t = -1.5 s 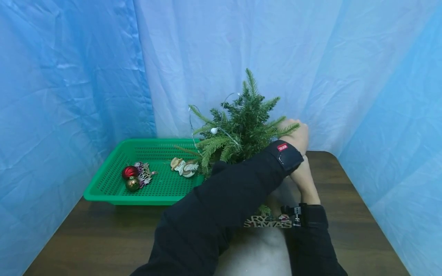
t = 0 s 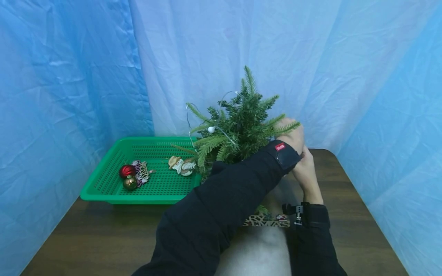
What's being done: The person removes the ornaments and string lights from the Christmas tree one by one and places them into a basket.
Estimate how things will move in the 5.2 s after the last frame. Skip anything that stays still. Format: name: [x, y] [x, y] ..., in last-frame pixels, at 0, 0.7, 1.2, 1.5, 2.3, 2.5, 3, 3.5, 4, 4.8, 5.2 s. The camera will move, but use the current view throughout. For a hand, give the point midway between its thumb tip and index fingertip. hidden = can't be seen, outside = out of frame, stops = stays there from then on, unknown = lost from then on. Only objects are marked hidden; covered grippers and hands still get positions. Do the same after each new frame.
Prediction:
left hand: [293, 138] [287, 134] [290, 139] [288, 137] [288, 137] [292, 133] [293, 132] [295, 134] [297, 132] stops

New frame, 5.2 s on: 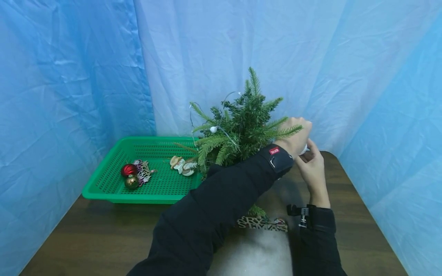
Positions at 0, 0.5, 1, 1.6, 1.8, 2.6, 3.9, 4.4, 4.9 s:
white speckled ball ornament: [305, 148] [317, 144] [333, 153] [348, 167] [339, 171] [284, 193] [247, 184] [240, 184] [235, 183]
left hand: [303, 133] [309, 130] [322, 138] [327, 154] [320, 161] [248, 191] [221, 180] [218, 180] [214, 171]
right hand: [294, 142] [309, 141] [327, 151] [342, 166] [335, 171] [281, 193] [243, 185] [236, 184] [234, 182]

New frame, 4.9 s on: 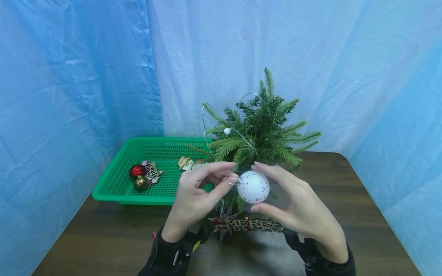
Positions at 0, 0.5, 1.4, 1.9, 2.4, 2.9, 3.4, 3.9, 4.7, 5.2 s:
white speckled ball ornament: [253, 187] [233, 178] [175, 158] [166, 155] [171, 159] [179, 152] [187, 162] [192, 170] [196, 180] [196, 182]
left hand: [232, 175] [206, 169] [164, 149] [160, 146] [169, 148] [180, 149] [190, 159] [194, 165] [193, 176] [194, 178]
right hand: [252, 186] [252, 187] [198, 230] [184, 215] [184, 208] stops

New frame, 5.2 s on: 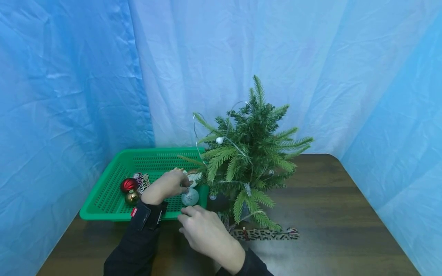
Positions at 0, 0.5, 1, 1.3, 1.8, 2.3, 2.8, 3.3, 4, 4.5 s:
white speckled ball ornament: [190, 197] [168, 214] stops
left hand: [188, 188] [185, 180] [191, 183] [195, 193] [217, 210] [249, 220] [252, 219] stops
right hand: [178, 224] [179, 224] [215, 232] [255, 214] [275, 209] [267, 218] [268, 228] [276, 228] stops

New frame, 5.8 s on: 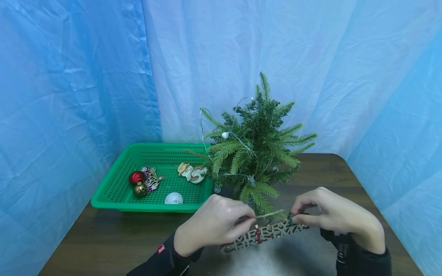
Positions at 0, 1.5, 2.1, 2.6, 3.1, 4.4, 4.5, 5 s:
wooden Merry Christmas sign: [264, 233] [266, 223] [259, 212] [248, 207] [234, 198] [164, 164] [162, 164] [158, 155]
left hand: [252, 219] [233, 201] [225, 189] [214, 180] [202, 166] [137, 132] stops
right hand: [290, 219] [302, 217] [295, 204] [285, 203] [266, 199] [238, 213] [231, 215] [199, 215]

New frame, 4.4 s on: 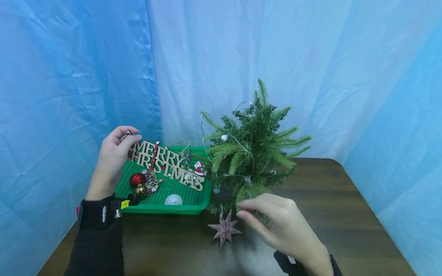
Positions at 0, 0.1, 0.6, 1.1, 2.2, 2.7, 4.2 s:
wooden Merry Christmas sign: [166, 164] [164, 164] [159, 156] [154, 163] [173, 179] [175, 181] [175, 186]
left hand: [141, 133] [140, 133] [142, 135] [138, 146] [156, 162] [159, 165] [164, 166]
right hand: [236, 210] [229, 213] [199, 213] [191, 216] stops

